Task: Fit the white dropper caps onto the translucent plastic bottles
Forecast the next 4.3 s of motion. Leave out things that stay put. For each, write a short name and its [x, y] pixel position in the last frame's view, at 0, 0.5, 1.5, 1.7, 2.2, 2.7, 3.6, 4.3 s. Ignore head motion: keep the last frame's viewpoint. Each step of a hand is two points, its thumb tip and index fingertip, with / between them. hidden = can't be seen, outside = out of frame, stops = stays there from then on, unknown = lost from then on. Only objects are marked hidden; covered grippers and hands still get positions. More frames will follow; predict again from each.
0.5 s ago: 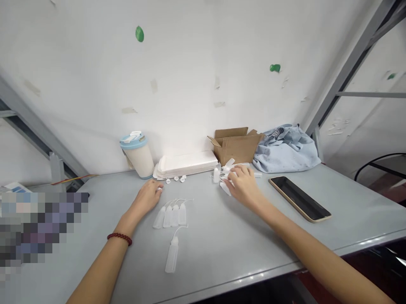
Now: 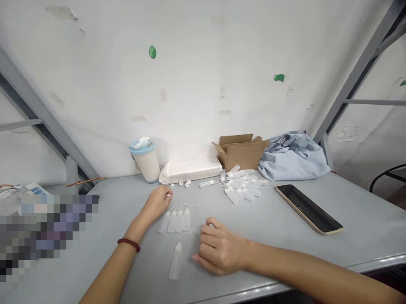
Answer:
translucent dropper bottle: [176, 262] [175, 261] [205, 212] [205, 212] [204, 212] [208, 205] [210, 204] [212, 205]
white dropper cap: [169, 195] [176, 191] [200, 202] [201, 204] [201, 207] [203, 202] [205, 203] [207, 205]
left hand: [169, 195]/[173, 196] [178, 192]/[181, 192] [202, 201]/[203, 199] [203, 204]/[205, 201] [202, 207]/[205, 204] [204, 202]/[205, 200] [208, 197]/[209, 209] [209, 202]/[211, 216]
right hand: [195, 257]/[208, 257] [183, 303]/[169, 262] [210, 222]/[204, 221] [210, 223]/[205, 222] [209, 223]/[203, 225] [211, 207]/[211, 214] [214, 202]/[211, 209] [213, 202]/[218, 201]

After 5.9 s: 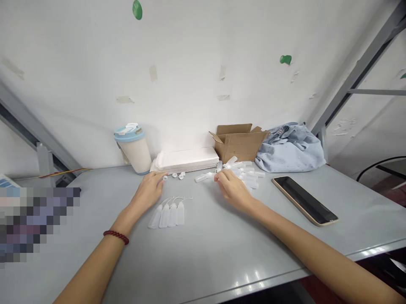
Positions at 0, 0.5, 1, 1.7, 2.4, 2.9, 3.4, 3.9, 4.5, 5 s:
translucent dropper bottle: [181, 214] [181, 214] [181, 214] [180, 214] [204, 195] [202, 193] [207, 192] [209, 195] [212, 194] [207, 193]
white dropper cap: [165, 178] [167, 177] [167, 187] [169, 181] [187, 187] [190, 181] [196, 185] [199, 190] stops
left hand: [163, 180]/[168, 174] [168, 180]/[172, 183] [169, 187]/[172, 187] [174, 182]/[172, 180] [190, 186]/[187, 181] [193, 185]/[195, 182] [199, 190]/[195, 187] [202, 196]/[196, 182] [203, 193]/[201, 205] [201, 191]/[196, 207]
right hand: [221, 182]/[215, 182] [220, 184]/[215, 180] [219, 186]/[217, 181] [180, 210]/[192, 218] [205, 200]/[215, 208] [203, 192]/[205, 206] [207, 187]/[216, 199] [209, 189]/[223, 198] [210, 188]/[223, 199] [204, 187]/[217, 198]

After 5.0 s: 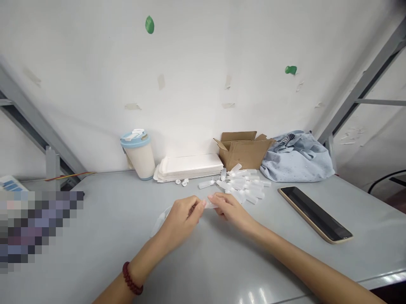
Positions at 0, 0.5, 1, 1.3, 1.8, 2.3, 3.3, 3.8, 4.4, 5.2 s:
translucent dropper bottle: [211, 203] [212, 209] [213, 207] [212, 212] [215, 211] [214, 211] [211, 210] [211, 209] stops
white dropper cap: [204, 203] [203, 210] [207, 207] [206, 212] [208, 211] [207, 210] [204, 212] [204, 210] stops
left hand: [205, 201]/[200, 218] [206, 211]/[205, 219] [209, 204]/[204, 221] [209, 205]/[204, 227] [212, 211]/[211, 221] [209, 206]/[203, 225] [209, 213]/[208, 218] [209, 209]/[205, 223] [207, 203]/[203, 222] [207, 200]/[205, 221]
right hand: [208, 196]/[222, 209] [208, 197]/[224, 212] [210, 195]/[224, 209] [209, 199]/[223, 217] [211, 200]/[228, 213] [210, 198]/[224, 214] [211, 194]/[216, 212] [212, 193]/[215, 210] [208, 199]/[209, 209] [207, 201]/[211, 208]

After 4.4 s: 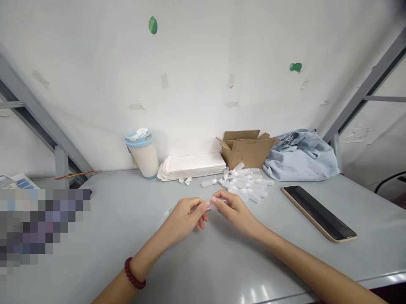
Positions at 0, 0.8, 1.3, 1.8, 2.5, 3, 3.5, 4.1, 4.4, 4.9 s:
translucent dropper bottle: [214, 203] [215, 206] [220, 210] [220, 206] [223, 187] [218, 189] [218, 194] stops
translucent dropper bottle: hidden hidden hidden hidden [180, 222] [180, 222] [180, 222] [189, 213] [198, 206] [205, 203]
white dropper cap: [208, 204] [208, 206] [214, 211] [214, 207] [215, 184] [214, 182] [214, 188] stops
white dropper cap: [181, 180] [181, 180] [181, 180] [181, 180] [181, 180] [187, 180] [182, 192] [180, 190] [182, 191] [196, 196]
left hand: [210, 202]/[207, 221] [210, 199]/[208, 219] [215, 211]/[214, 219] [218, 203]/[215, 220] [182, 182]/[188, 182] [182, 186]/[192, 183] [184, 191]/[188, 192] [184, 188]/[185, 186] [188, 189]/[189, 191] [197, 195]/[202, 196]
right hand: [211, 198]/[213, 208] [210, 200]/[214, 207] [213, 197]/[227, 208] [215, 191]/[226, 202] [220, 188]/[224, 189] [222, 192]/[219, 192] [188, 237]/[181, 222] [188, 231]/[189, 229] [200, 223]/[198, 221] [212, 220]/[211, 221]

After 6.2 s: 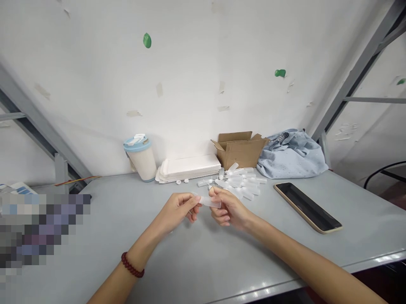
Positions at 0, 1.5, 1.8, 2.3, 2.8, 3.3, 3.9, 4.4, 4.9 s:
translucent dropper bottle: [210, 202] [205, 198] [207, 198] [207, 196] [207, 200] [209, 203] [226, 176] [226, 180] hidden
white dropper cap: [199, 199] [198, 199] [200, 199] [199, 197] [200, 200] [202, 203] [219, 175] [219, 181] hidden
white dropper cap: [178, 182] [178, 182] [178, 182] [178, 182] [178, 182] [178, 182] [179, 182] [176, 191] [174, 188]
left hand: [203, 196]/[200, 212] [203, 193]/[201, 211] [202, 194]/[196, 212] [201, 194]/[200, 210] [202, 196]/[199, 215] [203, 204]/[199, 216] [176, 189]/[184, 183] [178, 192]/[182, 190] [177, 189]/[178, 189]
right hand: [211, 200]/[218, 199] [210, 198]/[204, 195] [210, 197]/[206, 197] [212, 197]/[208, 193] [211, 197]/[207, 202] [208, 191]/[220, 204] [226, 178]/[222, 175] [226, 180]/[223, 176] [183, 230]/[176, 219]

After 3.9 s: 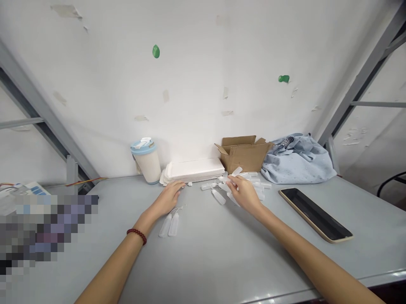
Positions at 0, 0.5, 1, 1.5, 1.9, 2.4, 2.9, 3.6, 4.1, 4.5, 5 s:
translucent dropper bottle: [174, 225] [174, 225] [174, 225] [190, 213] [204, 200] [201, 208] [209, 204] stops
white dropper cap: [183, 185] [179, 194] [178, 191] [179, 192] [188, 199] [195, 204] [200, 203] [200, 206] [202, 204] stops
left hand: [180, 192]/[188, 186] [182, 195]/[185, 193] [180, 192]/[182, 192] [183, 192]/[184, 191] [193, 199]/[193, 198] [198, 201]/[200, 206] [203, 199]/[204, 207] [204, 199]/[200, 217] [207, 204]/[203, 212] [206, 198]/[202, 214] [206, 206]/[204, 216]
right hand: [229, 182]/[225, 179] [229, 184]/[227, 180] [186, 233]/[180, 222] [188, 230]/[187, 229] [206, 212]/[200, 211] [212, 219]/[205, 223] [212, 204]/[213, 207] [209, 202]/[208, 206] [208, 197]/[210, 207] [209, 198]/[209, 205] [209, 197]/[224, 206]

